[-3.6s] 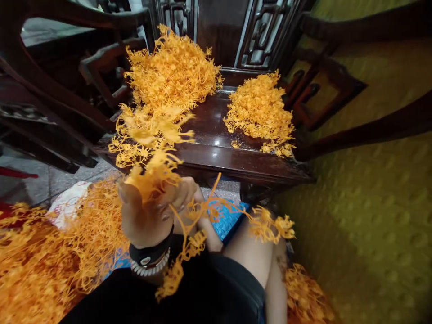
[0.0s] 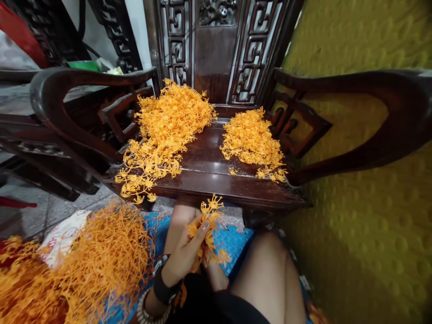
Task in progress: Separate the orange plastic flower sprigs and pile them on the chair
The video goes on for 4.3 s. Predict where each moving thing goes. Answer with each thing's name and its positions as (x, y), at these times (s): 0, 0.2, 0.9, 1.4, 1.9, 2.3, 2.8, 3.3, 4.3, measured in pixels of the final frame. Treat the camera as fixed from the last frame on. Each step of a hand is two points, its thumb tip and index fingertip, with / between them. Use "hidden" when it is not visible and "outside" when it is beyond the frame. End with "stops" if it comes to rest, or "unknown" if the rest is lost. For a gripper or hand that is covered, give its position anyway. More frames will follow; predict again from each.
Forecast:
orange plastic flower sprig: (208, 234) (204, 229) (221, 243) (222, 253) (213, 247) (203, 232) (202, 235) (200, 260) (228, 306)
small bunch of orange plastic florets: hidden hidden hidden (248, 260) (267, 210) (272, 162) hidden hidden hidden
small bunch of orange plastic florets: hidden hidden hidden hidden hidden hidden hidden (271, 264) (286, 291)
left hand: (207, 222)/(211, 218) (202, 217)/(204, 214) (221, 239)/(224, 244) (215, 246)/(202, 272) (210, 229)/(209, 250) (210, 225)/(209, 227) (201, 225)/(204, 227) (210, 249)/(204, 270) (243, 291)/(229, 319)

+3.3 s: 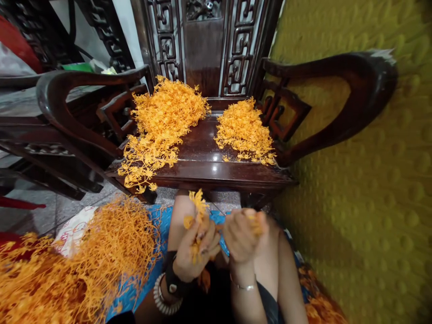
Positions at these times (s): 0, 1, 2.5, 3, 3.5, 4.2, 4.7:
orange plastic flower sprig: (198, 227) (221, 256) (217, 235) (217, 197) (213, 202) (230, 240) (205, 234)
small bunch of orange plastic florets: (255, 223) (266, 240) (385, 204) (252, 146) hidden hidden hidden
left hand: (205, 215)/(202, 237) (231, 241)/(223, 268) (213, 216)/(213, 229) (219, 189)/(216, 204) (214, 183)/(220, 185) (234, 231)/(228, 246) (203, 206)/(205, 231)
right hand: (247, 208)/(240, 233) (269, 229)/(251, 222) (398, 201)/(349, 233) (241, 146)/(242, 146) (216, 192)/(211, 185) (258, 196)/(267, 208) (299, 165)/(303, 183)

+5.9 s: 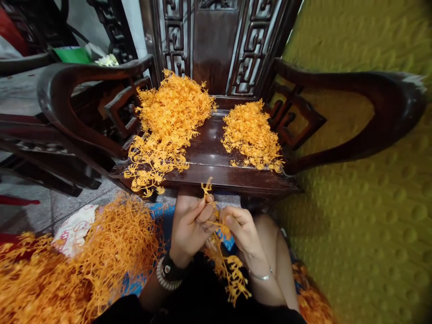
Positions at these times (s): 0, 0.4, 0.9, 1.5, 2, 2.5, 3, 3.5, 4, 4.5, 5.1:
orange plastic flower sprig: (217, 238) (212, 231) (213, 230) (217, 227) (236, 245) (225, 239) (218, 243) (226, 230) (256, 235) (233, 236) (288, 254)
small bunch of orange plastic florets: (227, 225) (268, 212) (270, 163) hidden hidden hidden hidden hidden hidden hidden hidden
small bunch of orange plastic florets: hidden hidden hidden hidden (256, 220) (284, 166) hidden hidden hidden hidden hidden
left hand: (208, 202)/(209, 202) (195, 195)/(195, 194) (200, 197)/(202, 198) (207, 197)/(210, 203) (233, 217)/(227, 224) (211, 203)/(211, 208) (202, 201)/(201, 206) (201, 197)/(206, 178) (234, 229)/(234, 225) (213, 216)/(208, 228) (196, 216)/(200, 217)
right hand: (226, 212)/(229, 228) (270, 192)/(261, 209) (266, 161)/(262, 164) (246, 185)/(243, 192) (258, 207)/(251, 227) (284, 171)/(274, 170) (256, 176)/(253, 169) (223, 226)/(217, 230) (262, 219)/(236, 225) (256, 213)/(260, 230) (289, 211)/(282, 237)

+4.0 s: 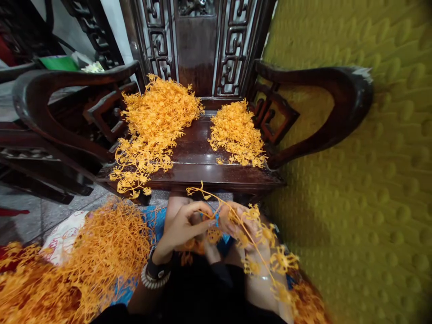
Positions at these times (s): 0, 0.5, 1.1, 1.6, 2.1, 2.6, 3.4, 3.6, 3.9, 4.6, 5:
orange plastic flower sprig: (233, 225) (213, 228) (262, 240) (236, 228) (223, 233) (208, 227) (210, 231) (196, 245) (208, 231) (210, 221) (207, 221)
small bunch of orange plastic florets: hidden hidden hidden hidden hidden hidden hidden (261, 214) (236, 209) (224, 215) (222, 221)
left hand: (213, 222)/(214, 217) (194, 210)/(190, 223) (178, 212)/(183, 213) (212, 210)/(211, 226) (225, 230)/(221, 233) (210, 214)/(213, 218) (223, 231)/(212, 253) (198, 217)/(199, 243) (219, 224)/(208, 245) (210, 207)/(209, 216) (205, 207)/(206, 216)
right hand: (236, 208)/(216, 217) (234, 204)/(240, 222) (260, 199)/(259, 226) (245, 217)/(239, 220) (232, 211)/(228, 207) (216, 210)/(219, 226) (224, 218)/(231, 242) (253, 206)/(242, 233) (237, 202)/(227, 199) (212, 215)/(216, 215) (215, 215)/(219, 230)

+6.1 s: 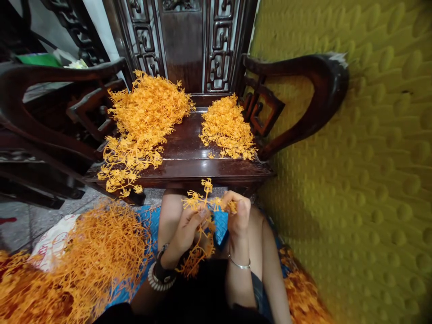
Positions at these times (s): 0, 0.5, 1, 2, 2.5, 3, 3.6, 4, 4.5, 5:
orange plastic flower sprig: (204, 221) (207, 235) (183, 227) (190, 220) (203, 224) (222, 246) (197, 230) (198, 232) (209, 205) (205, 226)
small bunch of orange plastic florets: (232, 207) (244, 197) (257, 187) (233, 145) hidden hidden hidden hidden hidden hidden
small bunch of orange plastic florets: hidden hidden hidden hidden (217, 196) (280, 194) (209, 216) (213, 212) (222, 202) (220, 213)
left hand: (206, 209)/(202, 224) (211, 225)/(202, 244) (182, 210)/(176, 228) (197, 210)/(195, 223) (212, 221)/(210, 237) (227, 250)/(223, 272) (208, 229)/(203, 244) (207, 229)/(199, 242) (215, 218)/(217, 201) (201, 209)/(210, 212)

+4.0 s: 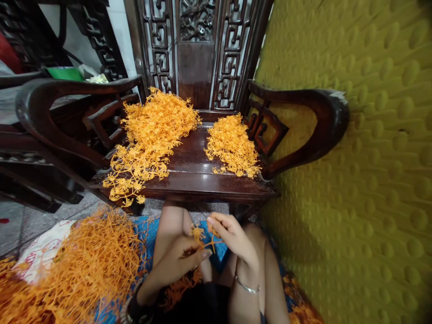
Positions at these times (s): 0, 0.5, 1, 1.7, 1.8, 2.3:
orange plastic flower sprig: (199, 252) (212, 224) (208, 246) (212, 263) (212, 266) (171, 243)
small bunch of orange plastic florets: (216, 230) (226, 221) (224, 233) (231, 247) (231, 250) (256, 230)
left hand: (209, 249)/(199, 263) (217, 238)/(221, 220) (204, 227)/(212, 231) (216, 253)/(207, 279) (216, 257)/(206, 285) (171, 220)/(174, 237)
right hand: (208, 218)/(214, 234) (227, 210)/(222, 217) (212, 233)/(211, 228) (238, 234)/(233, 252) (235, 238)/(230, 255) (262, 219)/(252, 237)

